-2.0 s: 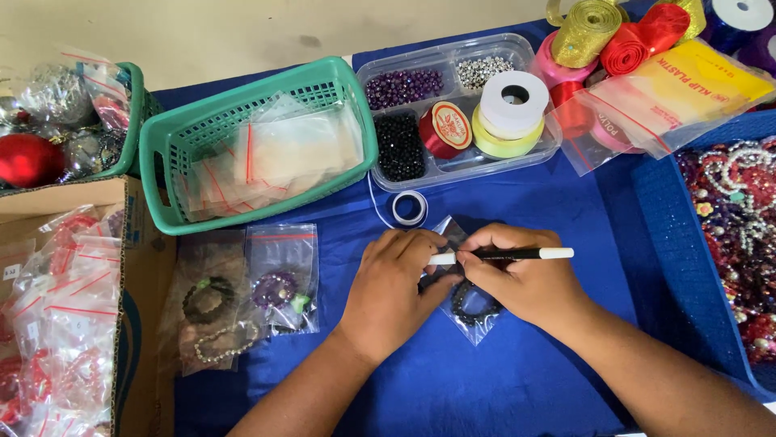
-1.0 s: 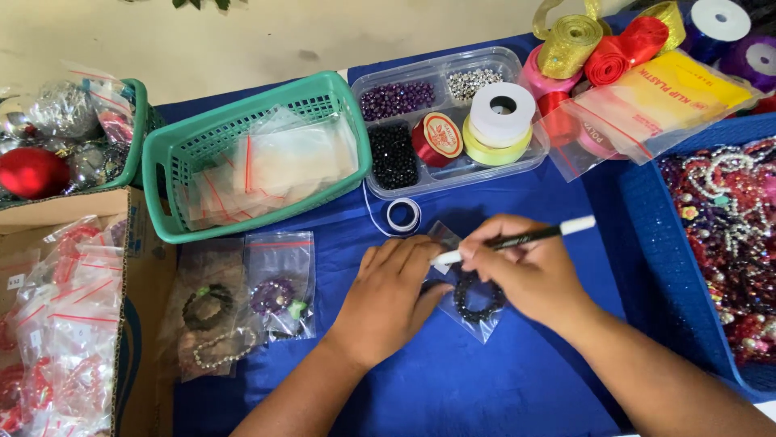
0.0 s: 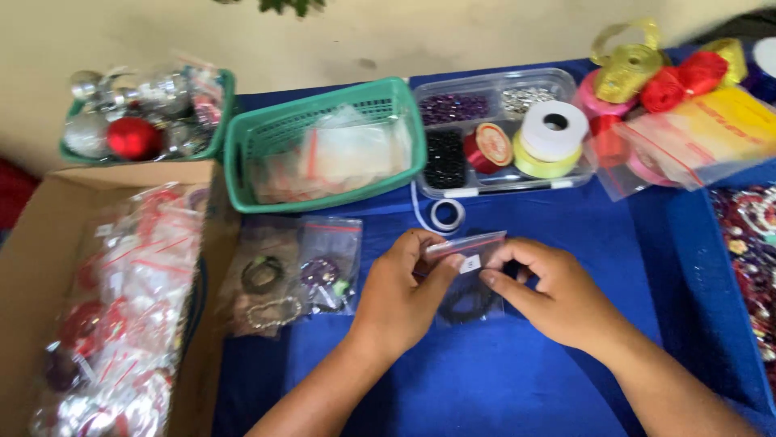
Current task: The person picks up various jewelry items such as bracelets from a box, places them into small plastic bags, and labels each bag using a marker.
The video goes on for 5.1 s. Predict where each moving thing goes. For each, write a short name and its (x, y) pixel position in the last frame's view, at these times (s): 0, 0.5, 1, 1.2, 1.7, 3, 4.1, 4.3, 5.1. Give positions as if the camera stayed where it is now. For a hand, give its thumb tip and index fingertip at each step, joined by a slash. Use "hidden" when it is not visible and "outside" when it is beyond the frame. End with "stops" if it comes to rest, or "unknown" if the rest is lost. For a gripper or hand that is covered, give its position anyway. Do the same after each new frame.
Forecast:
clear bag with black bead bracelet: (467, 279) (365, 291) (113, 310) (116, 317) (120, 335) stops
clear bag with purple bead bracelet: (325, 265) (325, 265) (325, 265) (325, 265) (327, 266) (485, 298) stops
left hand: (455, 261)/(446, 250) (362, 314)/(331, 280) (94, 327)/(20, 292) (131, 326)/(33, 301) (304, 292)/(284, 257) (443, 237)/(437, 220) (426, 240)/(436, 231) (434, 242)/(441, 234) (432, 238)/(437, 229)
right hand: (485, 280)/(490, 276) (393, 296)/(386, 282) (175, 324)/(167, 277) (257, 291)/(252, 267) (341, 319)/(326, 281) (464, 234)/(460, 216) (473, 239)/(465, 224) (469, 234)/(474, 219) (482, 230)/(482, 218)

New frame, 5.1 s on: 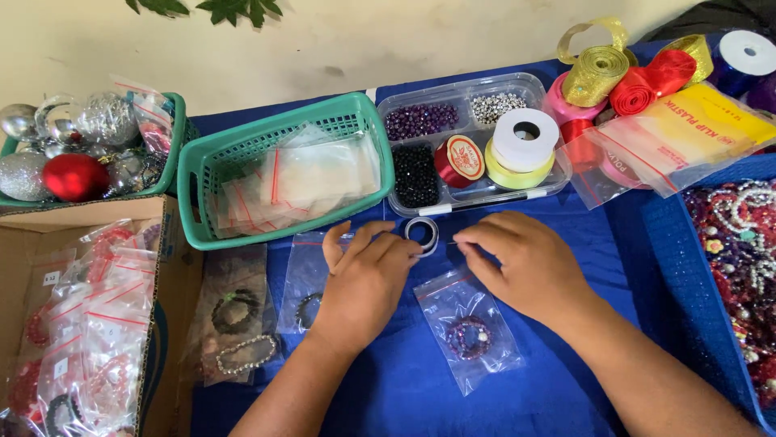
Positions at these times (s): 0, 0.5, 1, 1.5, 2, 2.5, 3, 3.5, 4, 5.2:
black marker with white end: (490, 200) (490, 200) (490, 200) (490, 200) (493, 201) (488, 199) (488, 199) (487, 199) (488, 210) (582, 239)
white marker cap: (435, 210) (435, 210) (435, 210) (435, 210) (435, 210) (433, 207) (433, 207) (432, 207) (434, 219) (427, 264)
left hand: (411, 263)/(416, 253) (443, 316)/(439, 297) (444, 335)/(435, 298) (455, 351)/(457, 301) (462, 353)/(462, 301) (449, 295)/(437, 281) (434, 250)/(407, 215) (447, 249)/(411, 210) (438, 251)/(416, 224) (437, 280)/(423, 271)
right hand: (463, 253)/(462, 240) (469, 305)/(459, 288) (471, 318)/(462, 305) (499, 246)/(487, 216) (484, 240)/(474, 215) (500, 228)/(514, 218) (518, 237)/(563, 193) (514, 244)/(557, 192) (504, 251)/(551, 204) (518, 244)/(516, 246)

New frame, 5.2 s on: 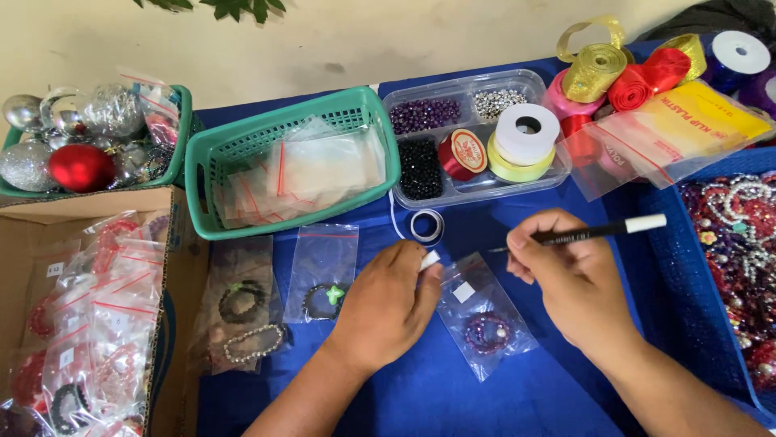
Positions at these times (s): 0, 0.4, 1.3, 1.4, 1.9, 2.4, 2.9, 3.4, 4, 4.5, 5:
black marker with white end: (580, 234) (574, 248) (573, 263) (567, 262) (541, 271) (544, 244) stops
white marker cap: (428, 260) (441, 290) (438, 272) stops
clear bag with purple bead bracelet: (481, 320) (468, 324) (461, 311) (466, 309) stops
small white label sticker: (463, 291) (451, 296) (441, 285) (444, 282) (451, 280) (447, 285) stops
left hand: (438, 275)/(424, 266) (454, 316)/(435, 298) (452, 304)/(434, 280) (456, 301)/(435, 281) (458, 299)/(439, 276) (451, 298)/(435, 281) (450, 288)/(435, 273) (440, 279)/(435, 269) (438, 280)/(434, 270) (447, 294)/(434, 275) (455, 303)/(434, 275)
right hand: (517, 239)/(515, 241) (509, 248)/(507, 246) (500, 258)/(499, 252) (493, 260)/(494, 251) (474, 276)/(476, 271) (483, 267)/(485, 262) (490, 259)/(489, 256) stops

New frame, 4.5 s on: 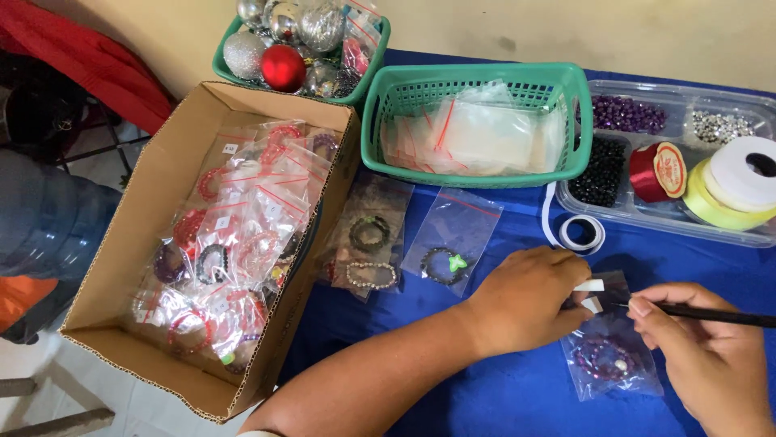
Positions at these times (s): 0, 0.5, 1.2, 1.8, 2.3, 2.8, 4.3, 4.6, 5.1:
black marker with white end: (715, 316) (711, 313) (735, 319) (721, 318) (723, 319) (691, 318) (697, 309) (709, 295) (702, 237)
white marker cap: (589, 285) (587, 286) (593, 286) (598, 283) (605, 294) (600, 287) (618, 299) (599, 291) (624, 227)
left hand: (584, 317)/(574, 292) (590, 329)/(574, 292) (589, 329)/(579, 295) (595, 328)/(580, 289) (599, 323)/(597, 297) (597, 321)/(609, 286) (601, 312)/(605, 286) (602, 325)/(609, 282) (576, 303)/(563, 280)
right hand: (641, 304)/(638, 297) (639, 301)/(638, 295) (634, 309)/(635, 303) (621, 307)/(624, 296) (623, 303)/(630, 296) (607, 307)/(611, 301) (604, 305)/(599, 299) (623, 292)/(614, 296) (621, 312)/(653, 290)

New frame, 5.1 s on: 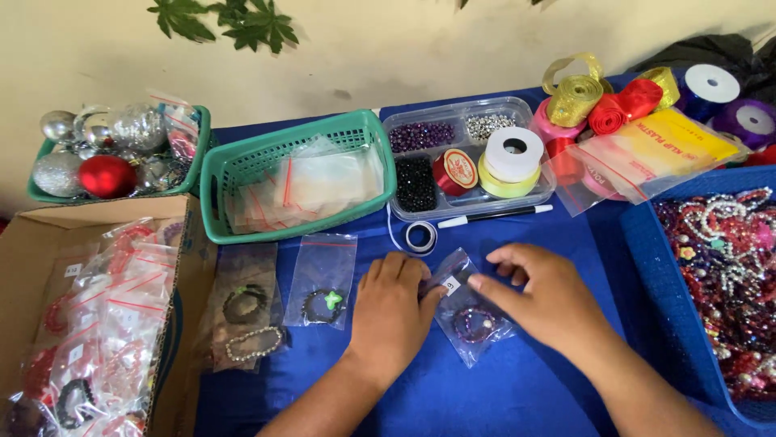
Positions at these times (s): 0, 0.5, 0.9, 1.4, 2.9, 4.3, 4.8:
clear bag with purple bead bracelet: (468, 310) (413, 292) (211, 360) hidden (117, 385) stops
clear bag with green-charm black bracelet: (321, 280) (321, 280) (321, 280) (321, 280) (321, 280) (321, 280) (447, 331)
small roll of white label tape: (420, 237) (420, 237) (420, 237) (420, 237) (442, 237) (420, 232) (425, 231)
small white label sticker: (450, 285) (405, 282) (190, 345) hidden hidden hidden hidden
left hand: (440, 292)/(425, 277) (388, 289)/(374, 265) (152, 369)/(144, 358) (130, 362)/(10, 348) (405, 257)/(402, 238) (408, 258)/(414, 250) (424, 295)/(413, 281)
right hand: (474, 287)/(493, 261) (450, 305)/(451, 304) (281, 331)/(276, 321) (246, 349)/(240, 317) (449, 261)/(451, 245) (462, 250)/(462, 240) (444, 319)/(442, 308)

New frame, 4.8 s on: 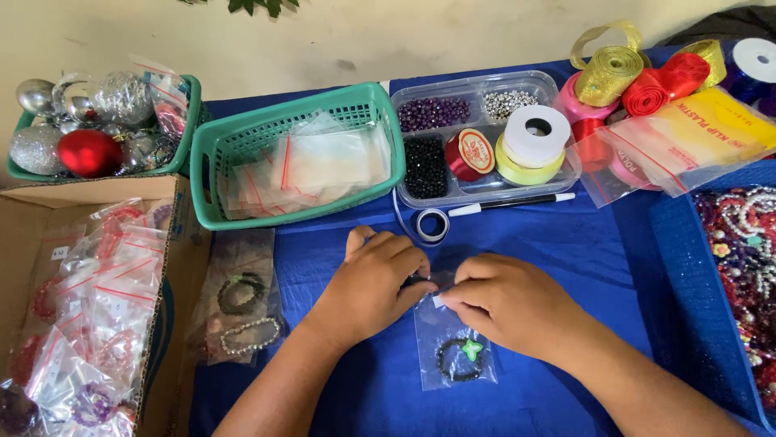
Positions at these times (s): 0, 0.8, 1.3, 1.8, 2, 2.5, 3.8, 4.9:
black marker with white end: (518, 203) (519, 206) (521, 226) (519, 234) (520, 234) (513, 238) (495, 260) (535, 241)
white marker cap: (464, 210) (463, 212) (468, 237) (463, 241) (460, 239) (430, 265) (423, 278) (445, 264)
clear bag with green-charm black bracelet: (453, 331) (489, 304) (490, 307) (489, 306) (489, 306) (489, 306) (469, 311) (471, 304)
small white label sticker: (439, 300) (462, 285) (460, 286) (461, 287) (461, 287) (461, 287) (440, 285) (443, 282)
left hand: (431, 292)/(419, 277) (455, 300)/(439, 292) (452, 293)/(435, 288) (451, 258)/(458, 228) (450, 253)/(455, 232) (448, 276)/(432, 258) (434, 308)/(440, 271) (446, 281)/(440, 266)
right hand: (451, 318)/(449, 306) (489, 240)/(476, 215) (497, 244)/(496, 223) (489, 251)/(486, 234) (485, 253)/(483, 232) (520, 216)/(504, 197) (456, 288)/(453, 280) (478, 259)/(479, 248)

